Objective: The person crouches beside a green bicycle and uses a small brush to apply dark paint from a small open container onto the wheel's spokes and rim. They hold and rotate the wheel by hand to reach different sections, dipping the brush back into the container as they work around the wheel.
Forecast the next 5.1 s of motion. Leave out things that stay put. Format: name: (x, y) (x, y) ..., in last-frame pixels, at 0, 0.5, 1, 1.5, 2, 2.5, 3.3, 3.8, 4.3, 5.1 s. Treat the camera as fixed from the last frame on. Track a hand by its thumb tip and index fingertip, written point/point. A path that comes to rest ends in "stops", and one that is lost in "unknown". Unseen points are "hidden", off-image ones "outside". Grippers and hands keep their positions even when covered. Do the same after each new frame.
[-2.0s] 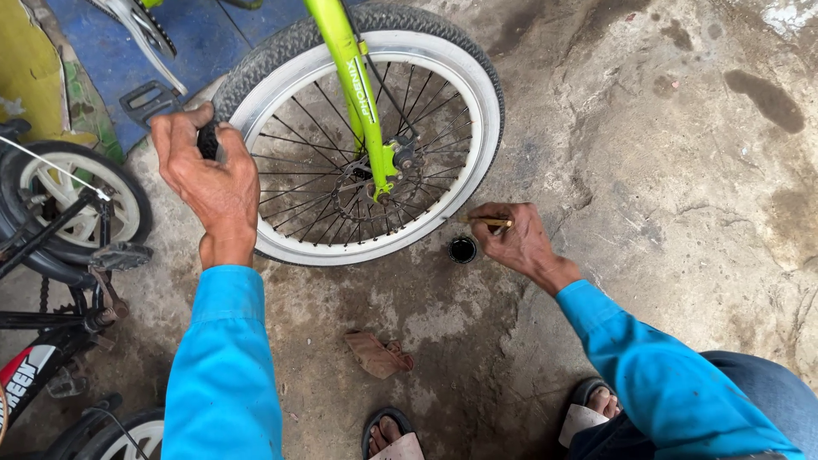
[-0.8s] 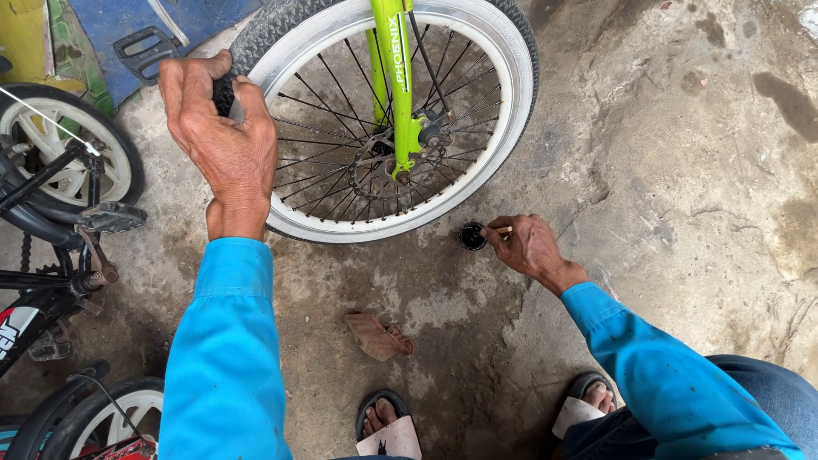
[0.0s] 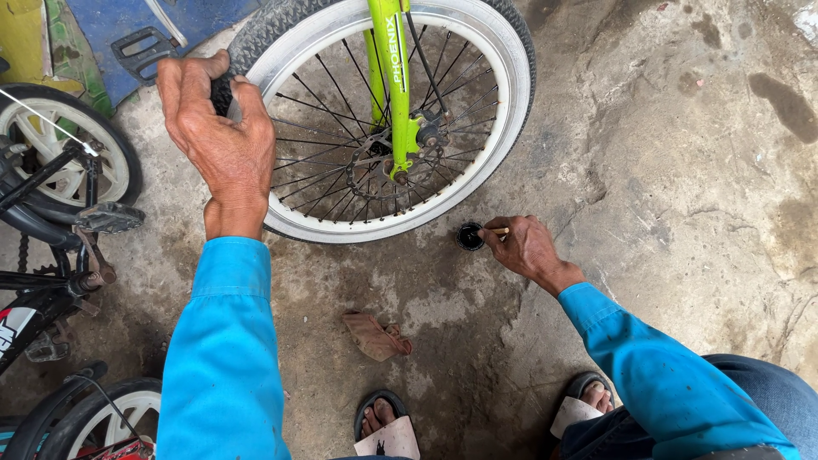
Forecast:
small wooden paintbrush: (493, 231) (502, 224) (494, 199) (479, 195) (487, 184) (491, 188) (497, 193) (492, 196) (483, 192) (472, 190)
left hand: (236, 77)/(231, 65) (227, 85)/(223, 65) (226, 91)/(221, 71) (226, 93)/(222, 71) (227, 91)/(221, 68) (228, 94)/(222, 71) (228, 92)/(222, 73) (228, 90)/(225, 71) (229, 89)/(223, 67) (231, 74)/(224, 55)
right hand: (478, 231)/(482, 227) (499, 228)/(495, 221) (495, 210)/(490, 196) (480, 208)/(473, 191) (488, 193)/(483, 177) (493, 196)/(489, 180) (499, 196)/(494, 186) (496, 202)/(489, 191) (485, 199)/(477, 186) (470, 197)/(462, 182)

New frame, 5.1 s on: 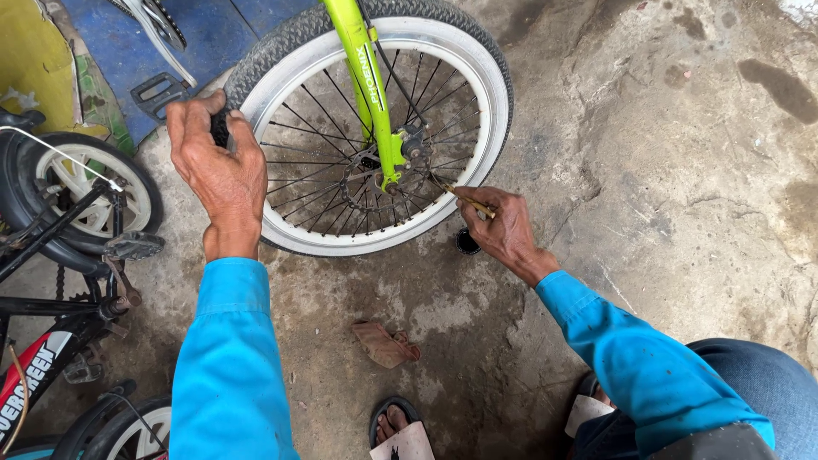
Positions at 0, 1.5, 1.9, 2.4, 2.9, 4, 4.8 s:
small wooden paintbrush: (464, 197) (464, 195) (475, 188) (488, 189) (496, 224) (460, 194) (484, 207)
left hand: (231, 110)/(224, 94) (234, 116)/(227, 100) (242, 116)/(226, 93) (255, 115)/(233, 91) (243, 138)/(214, 131) (615, 285)/(651, 216) (251, 97)/(205, 69)
right hand: (462, 204)/(454, 190) (460, 200)/(453, 187) (471, 192)/(466, 177) (485, 186)/(483, 177) (499, 225)/(492, 219) (519, 205)/(520, 166) (485, 216)/(482, 196)

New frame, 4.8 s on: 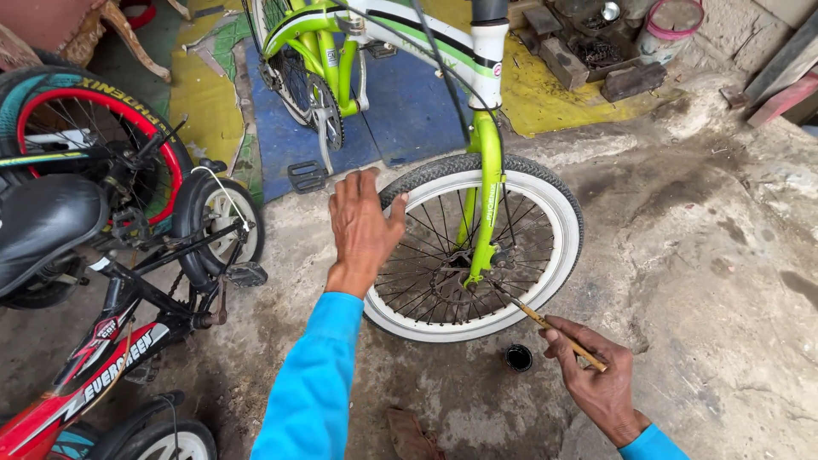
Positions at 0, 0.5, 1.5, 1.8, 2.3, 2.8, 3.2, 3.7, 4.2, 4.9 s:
small wooden paintbrush: (550, 328) (508, 261) (497, 238) (491, 238) (505, 233) (512, 229) (488, 249) (497, 332) (549, 371) (531, 401)
left hand: (399, 200)/(377, 176) (414, 206)/(393, 199) (420, 214)/(399, 210) (419, 213)/(398, 207) (418, 215)/(395, 204) (416, 215)/(393, 203) (409, 215)/(385, 204) (396, 212)/(379, 205) (399, 211)/(382, 208) (373, 176)/(357, 212)
right hand: (550, 336)/(548, 319) (504, 267)/(506, 249) (490, 241)/(495, 229) (482, 243)/(487, 229) (496, 234)/(501, 225) (504, 232)/(508, 220) (482, 256)/(487, 239) (495, 340)/(482, 317) (553, 374)/(545, 361) (536, 405)/(526, 396)

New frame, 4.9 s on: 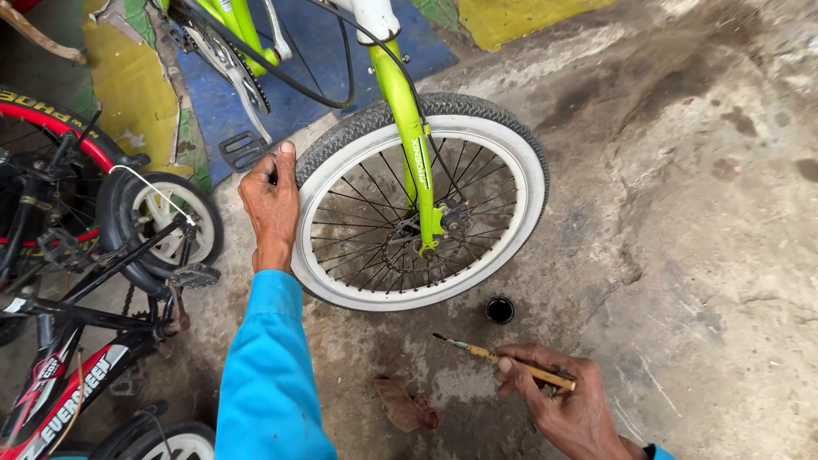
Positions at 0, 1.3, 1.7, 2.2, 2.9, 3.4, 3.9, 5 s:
green bicycle's white-rimmed front wheel: (415, 207) (414, 209) (410, 211) (402, 217) (403, 221) (404, 239) (416, 246) (448, 252)
small wooden paintbrush: (504, 362) (490, 366) (582, 295) (562, 328) (539, 351) (530, 399) (537, 396) (549, 348)
small open container of dark paint: (500, 310) (500, 310) (500, 310) (500, 310) (490, 352) (481, 419) (481, 427) (481, 427)
left hand: (288, 142)/(282, 188) (314, 166)/(298, 187) (324, 173)/(296, 200) (347, 177)/(306, 201) (362, 181)/(324, 203) (390, 185)/(344, 197) (418, 188)/(387, 205) (468, 178)/(428, 201)
right hand: (508, 366)/(499, 356) (489, 361)/(486, 363) (563, 280)/(561, 294) (488, 336)/(502, 271) (478, 366)/(473, 304) (491, 442)/(457, 378) outside/(466, 384) (443, 380)/(496, 358)

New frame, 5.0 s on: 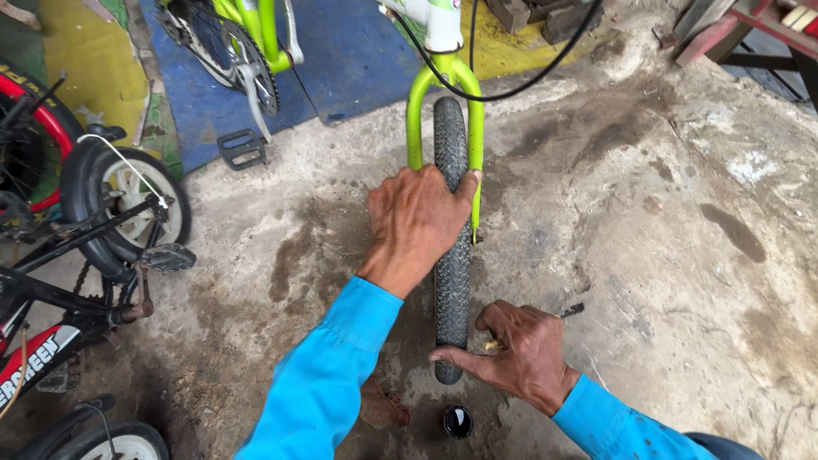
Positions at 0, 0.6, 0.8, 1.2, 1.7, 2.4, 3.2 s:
green bicycle's white-rimmed front wheel: (451, 240) (450, 241) (457, 240) (480, 237) (496, 211) (496, 202) (496, 201)
small wooden paintbrush: (534, 327) (522, 336) (540, 337) (598, 329) (649, 263) (655, 243) (556, 337)
left hand: (477, 175)/(434, 195) (430, 114)/(414, 96) (429, 115)/(414, 114) (436, 123)/(420, 125) (463, 127)/(444, 121) (473, 126)/(453, 118) (474, 138)/(456, 125)
right hand: (438, 358)/(487, 338) (442, 348)/(478, 346) (467, 345)/(495, 342) (523, 330)/(541, 321) (605, 266)/(624, 247) (623, 234)/(633, 220) (552, 318)/(559, 347)

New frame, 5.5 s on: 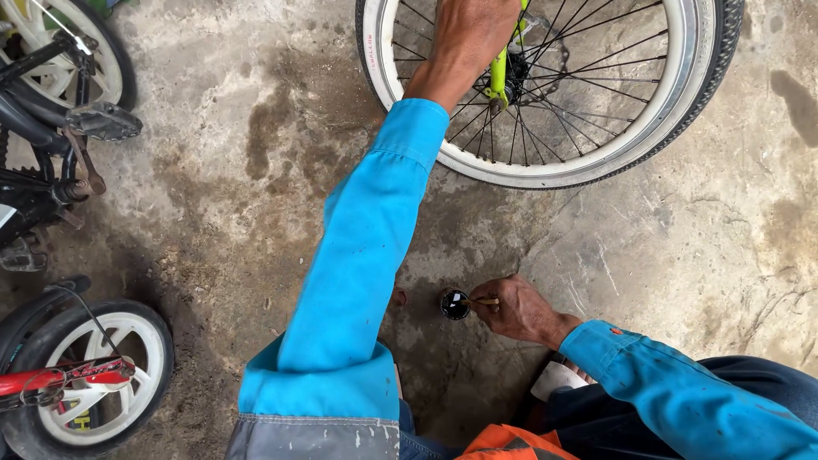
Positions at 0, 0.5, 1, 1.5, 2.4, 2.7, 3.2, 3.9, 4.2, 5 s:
small wooden paintbrush: (481, 302) (479, 303) (491, 306) (568, 233) (618, 66) (638, 44) (641, 48) (623, 55) (593, 80) (581, 12)
right hand: (475, 306)/(470, 299) (476, 308)/(468, 299) (483, 308)/(473, 303) (551, 227)/(534, 229) (611, 83)/(619, 57) (633, 65)/(641, 38) (636, 66)/(643, 39) (612, 80)/(624, 47) (588, 92)/(588, 68) (577, 51)/(584, 14)

